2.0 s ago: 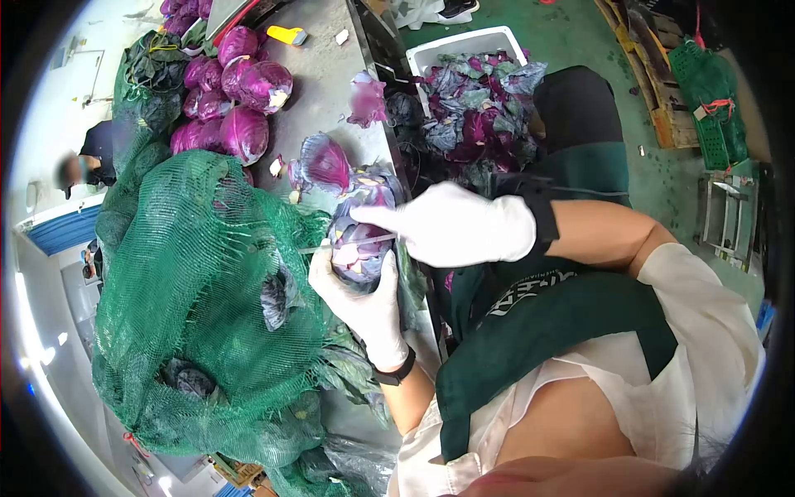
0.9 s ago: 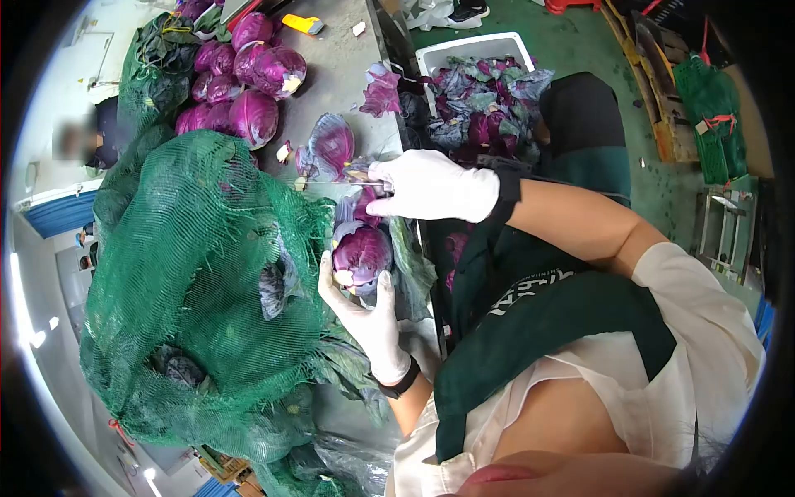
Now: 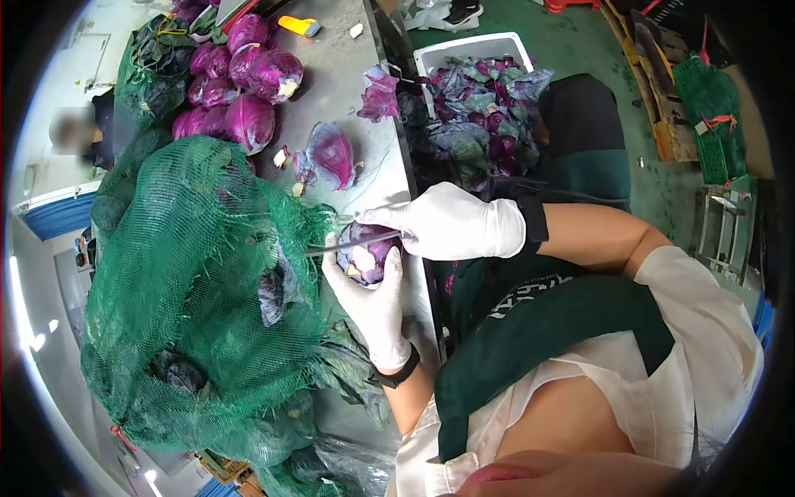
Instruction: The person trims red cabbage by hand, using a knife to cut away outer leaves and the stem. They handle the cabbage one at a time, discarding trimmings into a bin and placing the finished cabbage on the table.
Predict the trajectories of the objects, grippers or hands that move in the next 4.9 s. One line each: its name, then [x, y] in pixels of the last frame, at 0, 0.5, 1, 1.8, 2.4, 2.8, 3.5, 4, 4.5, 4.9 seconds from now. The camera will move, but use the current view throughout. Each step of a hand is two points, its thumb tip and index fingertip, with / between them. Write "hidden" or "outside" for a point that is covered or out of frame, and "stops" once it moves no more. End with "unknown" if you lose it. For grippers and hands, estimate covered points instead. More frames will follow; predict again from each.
knife: [363, 241] [359, 252] [355, 264] [378, 218] [374, 230] [371, 239] hidden hidden [353, 273] [372, 208]
red cabbage: [368, 253] [378, 245] [371, 248] [366, 252] [368, 263] [371, 247] [373, 249] [388, 242] [375, 253] [369, 254]
left hand: [395, 252]/[328, 240] [407, 254]/[352, 224] [408, 261]/[347, 231] [365, 255]/[327, 241] [357, 287]/[340, 246] [412, 253]/[341, 221] [408, 254]/[343, 231] [417, 256]/[366, 219] [415, 256]/[347, 230] [405, 258]/[339, 235]
right hand: [404, 237]/[357, 217] [393, 182]/[368, 176] [397, 258]/[384, 243] [386, 226]/[388, 215] [407, 243]/[412, 215] [424, 242]/[378, 208] [395, 211]/[382, 183] [391, 205]/[395, 194] [397, 260]/[381, 246] [391, 217]/[388, 200]

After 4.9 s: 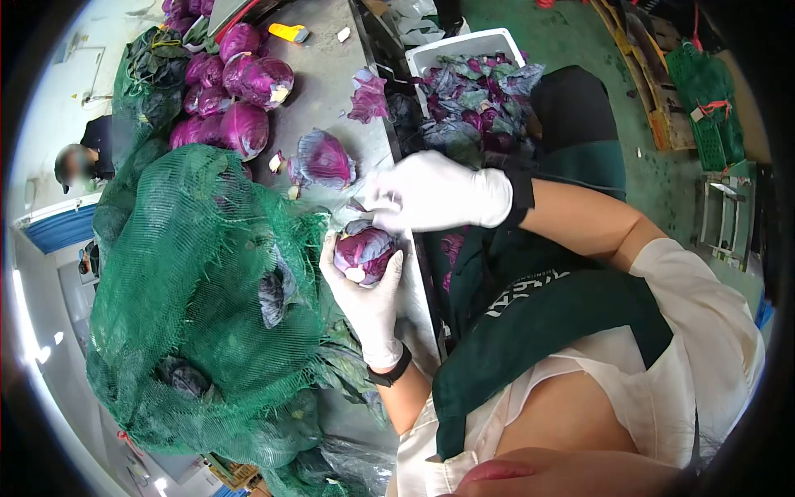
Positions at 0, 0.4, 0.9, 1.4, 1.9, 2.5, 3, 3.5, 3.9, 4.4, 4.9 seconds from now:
knife: [363, 206] [345, 290] [357, 190] [350, 160] [357, 187] [372, 202] [434, 67] [477, 103] [455, 105] [446, 107] [452, 119]
red cabbage: [365, 253] [360, 248] [365, 253] [368, 251] [373, 259] [367, 250] [336, 255] [206, 113] [203, 69] stops
left hand: [399, 255]/[333, 234] [395, 249]/[332, 225] [401, 258]/[335, 235] [397, 266]/[336, 237] [383, 281]/[339, 241] [318, 277]/[343, 223] [279, 267]/[325, 204] [194, 129]/[212, 112] [206, 256]/[204, 249] [177, 194]/[160, 178] [173, 204]/[154, 187]
right hand: [381, 214]/[378, 198] [382, 260]/[378, 253] [377, 194]/[378, 179] [381, 173]/[382, 164] [376, 178]/[372, 174] [379, 221]/[384, 208] [464, 103]/[461, 77] [493, 118]/[484, 100] [486, 121]/[469, 101] [487, 129]/[467, 108] [485, 135]/[464, 116]

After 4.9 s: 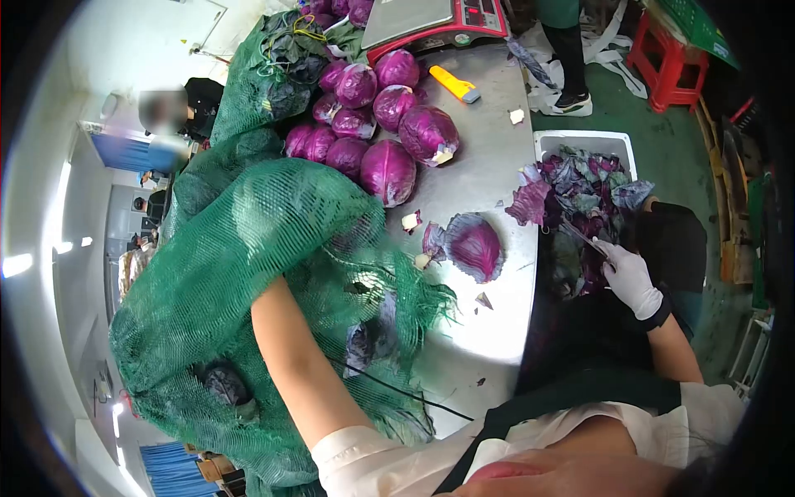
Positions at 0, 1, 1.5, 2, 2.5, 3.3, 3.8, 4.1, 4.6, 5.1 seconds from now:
knife: [586, 240] [584, 254] [512, 329] [507, 328] [499, 294] [489, 318] [576, 225] [503, 358] [482, 367] [536, 216]
red cabbage: hidden [371, 348] [498, 359] [504, 349] [468, 380] [488, 358] [456, 380] [483, 371] [485, 369] [472, 382]
left hand: [275, 209]/[259, 183] [380, 362]/[326, 335] [503, 377]/[459, 339] [527, 363]/[472, 336] [498, 389]/[430, 360] [513, 376]/[454, 348] [474, 407]/[407, 367] [503, 400]/[443, 354] [506, 382]/[458, 345] [486, 414]/[442, 361]
right hand: [608, 265]/[597, 242] [605, 282]/[600, 268] [542, 342]/[541, 338] [539, 342]/[540, 329] [535, 308]/[515, 284] [525, 324]/[494, 298] [597, 251]/[580, 218] [533, 360]/[501, 332] [529, 369]/[494, 341] [559, 250]/[545, 220]

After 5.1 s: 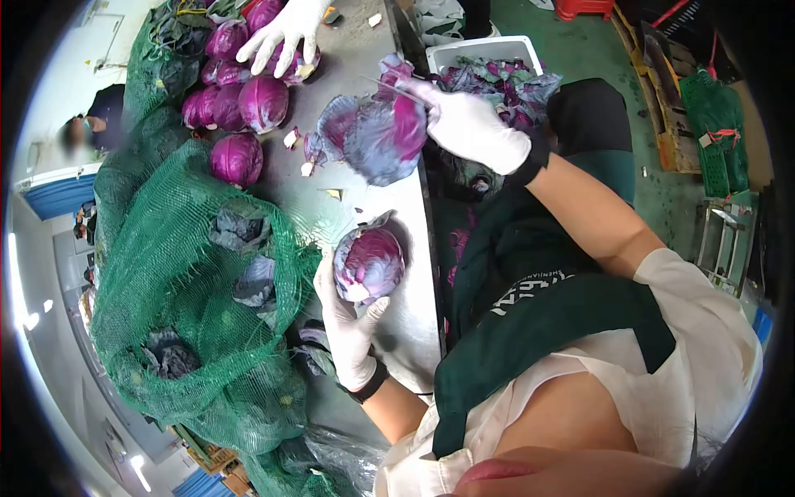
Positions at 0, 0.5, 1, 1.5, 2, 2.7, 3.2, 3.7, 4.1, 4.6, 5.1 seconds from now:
knife: [395, 89] [340, 221] [357, 246] [368, 211] [381, 174] [356, 128] [363, 167] [370, 206] [368, 174] [376, 196] [381, 184]
red cabbage: [369, 265] [373, 253] [369, 235] [383, 221] [370, 239] [369, 251] [356, 260] [368, 254] [330, 260] [361, 236] [373, 242]
left hand: [395, 298]/[332, 250] [400, 263]/[331, 239] [402, 240]/[332, 219] [404, 227]/[345, 204] [395, 260]/[331, 216] [402, 277]/[335, 236] [381, 290]/[315, 250] [394, 280]/[331, 239] [293, 289]/[315, 235] [319, 276]/[340, 220] [416, 254]/[320, 232]
right hand: [430, 117]/[406, 91] [387, 212]/[382, 204] [405, 222]/[367, 216] [381, 141]/[366, 127] [390, 194]/[370, 152] [400, 143]/[393, 128] [426, 156]/[417, 147] [380, 222]/[361, 199] [404, 209]/[382, 184] [420, 245]/[369, 182] [410, 218]/[387, 193]

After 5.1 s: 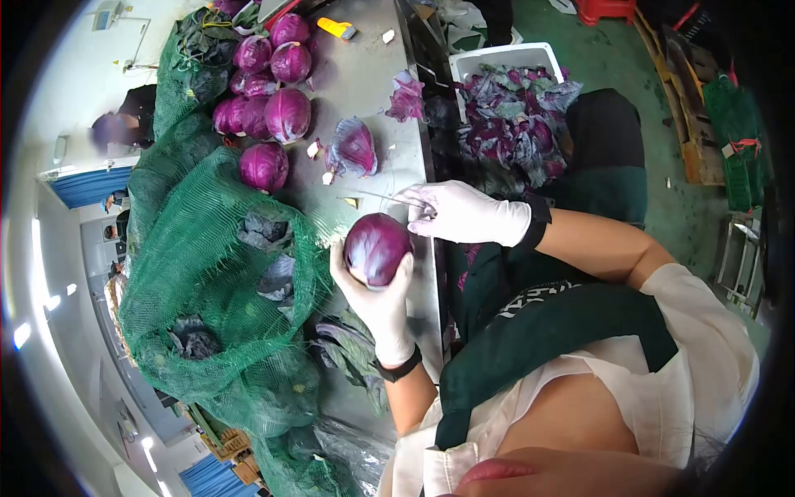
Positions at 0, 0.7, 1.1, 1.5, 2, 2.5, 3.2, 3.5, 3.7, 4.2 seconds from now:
knife: [388, 198] [365, 213] [413, 88] [368, 213] [376, 176] [384, 144] [383, 145] [365, 174] [348, 202] [371, 228]
red cabbage: [378, 250] [384, 223] [382, 239] [384, 235] [383, 244] [376, 245] [385, 245] [380, 248] [378, 234] [373, 208]
left hand: [415, 262]/[332, 239] [422, 228]/[349, 207] [416, 252]/[348, 227] [422, 249]/[354, 225] [412, 271]/[357, 231] [397, 258]/[342, 230] [397, 270]/[351, 222] [349, 279]/[347, 226] [338, 252]/[360, 211] [333, 232]/[356, 199]
right hand: [412, 230]/[394, 205] [409, 210]/[371, 183] [444, 110]/[422, 77] [403, 230]/[383, 201] [394, 193]/[389, 171] [422, 161]/[414, 147] [420, 164]/[417, 152] [408, 202]/[391, 177] [406, 233]/[385, 199] [426, 235]/[424, 210]

